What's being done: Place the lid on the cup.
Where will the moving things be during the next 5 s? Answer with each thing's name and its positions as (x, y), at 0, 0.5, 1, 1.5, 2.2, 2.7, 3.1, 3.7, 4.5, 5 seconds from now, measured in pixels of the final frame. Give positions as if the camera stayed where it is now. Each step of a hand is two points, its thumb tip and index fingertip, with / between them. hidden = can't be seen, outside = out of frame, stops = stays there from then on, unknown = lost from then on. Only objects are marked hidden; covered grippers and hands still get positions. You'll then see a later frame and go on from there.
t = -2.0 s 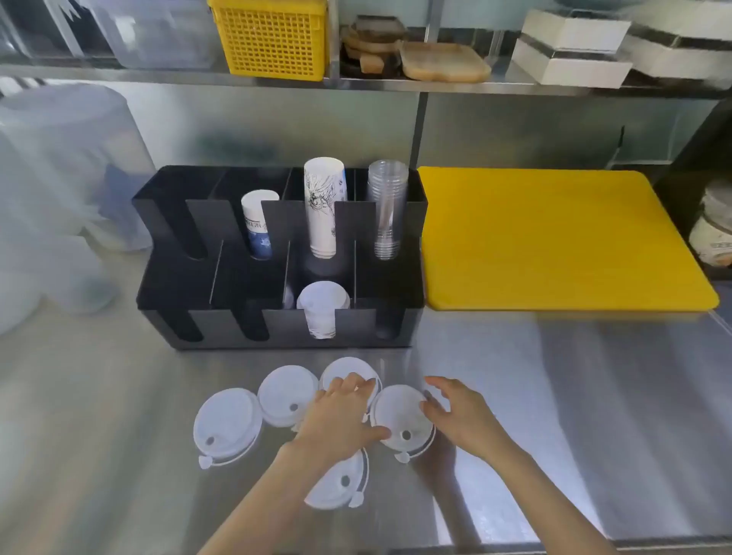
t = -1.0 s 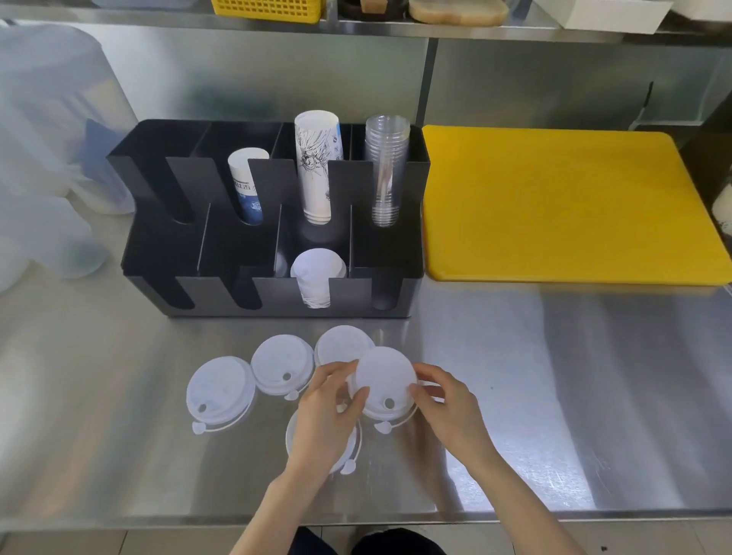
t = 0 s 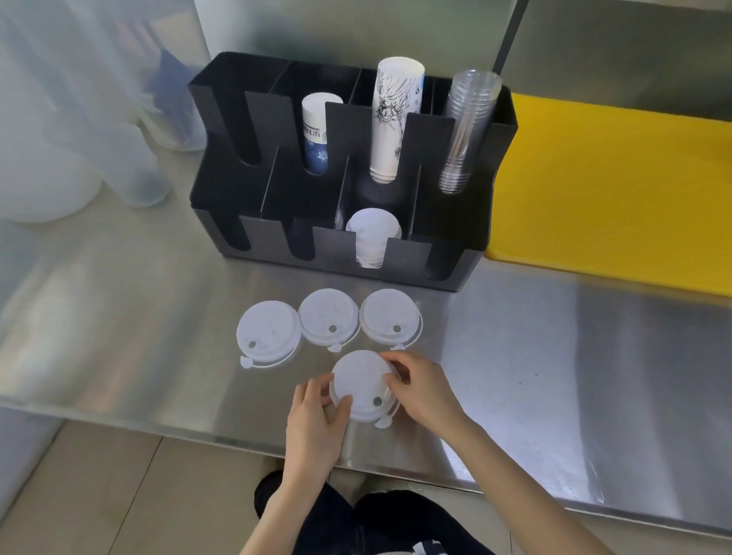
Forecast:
white plastic cup lid: (390, 316) (390, 316) (390, 315) (385, 329) (369, 376) (369, 377) (370, 377) (364, 382) (364, 382) hidden
white plastic cup lid: (328, 316) (328, 316) (328, 316) (328, 316) (328, 316) (328, 316) (328, 316) (327, 315) (344, 326) (364, 377)
left hand: (347, 393)/(338, 372) (358, 351)/(346, 322) (396, 328)/(381, 282) (389, 352)/(366, 297) (379, 408)/(346, 346) (373, 403)/(353, 341) (374, 407)/(358, 342) (334, 338)/(318, 284) (330, 324)/(324, 297) (337, 370)/(348, 345)
right hand: (388, 371)/(376, 350) (415, 332)/(409, 323) (411, 314)/(414, 303) (410, 325)/(404, 311) (388, 371)/(387, 354) (385, 377)/(392, 355) (381, 381)/(391, 354) (352, 316)/(361, 305) (371, 324)/(378, 314) (387, 370)/(392, 357)

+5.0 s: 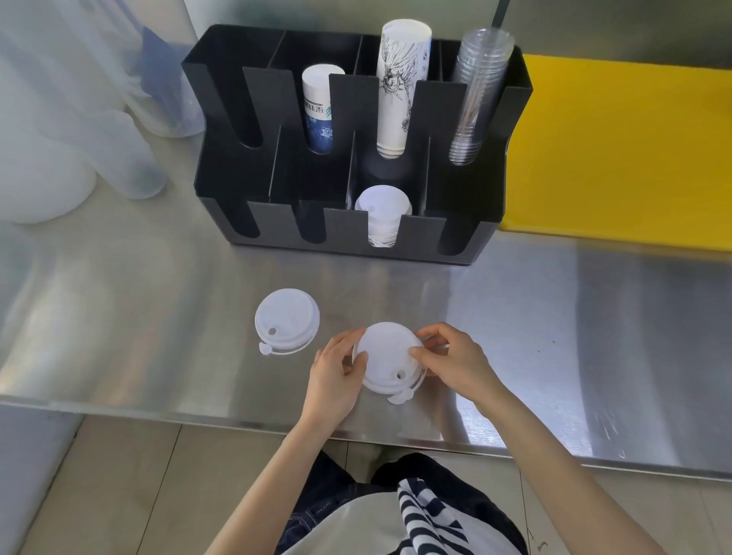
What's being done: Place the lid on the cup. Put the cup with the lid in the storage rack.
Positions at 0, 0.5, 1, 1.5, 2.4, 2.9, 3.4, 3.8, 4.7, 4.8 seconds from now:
white plastic cup lid: (287, 319) (287, 319) (287, 319) (289, 317) (336, 317) (385, 350) (393, 350) (394, 351) (347, 290) (342, 285)
left hand: (360, 350)/(368, 325) (359, 346)/(370, 322) (352, 335)/(349, 305) (307, 336)/(272, 283) (306, 319)/(308, 304) (360, 358)/(356, 344) (371, 359)/(363, 344) (375, 358)/(365, 344) (322, 296)/(311, 265) (315, 291)/(308, 257)
right hand: (410, 348)/(412, 335) (409, 351)/(414, 335) (395, 335)/(397, 305) (317, 324)/(324, 294) (355, 308)/(351, 291) (406, 337)/(393, 318) (413, 337)/(403, 317) (413, 336)/(410, 322) (351, 325)/(344, 338) (346, 320)/(340, 333)

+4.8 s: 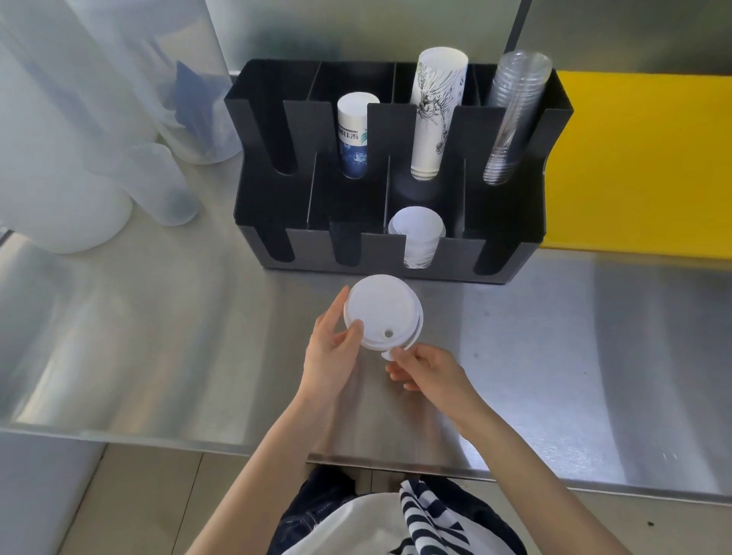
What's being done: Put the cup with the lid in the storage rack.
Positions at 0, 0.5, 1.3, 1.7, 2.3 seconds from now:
white plastic cup lid: (382, 310) (388, 267) (423, 188) (423, 208) (420, 215)
white plastic cup lid: (384, 320) (390, 280) (423, 204) (423, 222) (420, 229)
left hand: (360, 319)/(350, 284) (398, 298)/(364, 240) (424, 219)/(403, 160) (425, 227)/(411, 179) (419, 233)/(402, 197)
right hand: (391, 347)/(383, 359) (391, 308)/(388, 318) (410, 227)/(406, 240) (412, 240)/(414, 248) (415, 248)/(415, 259)

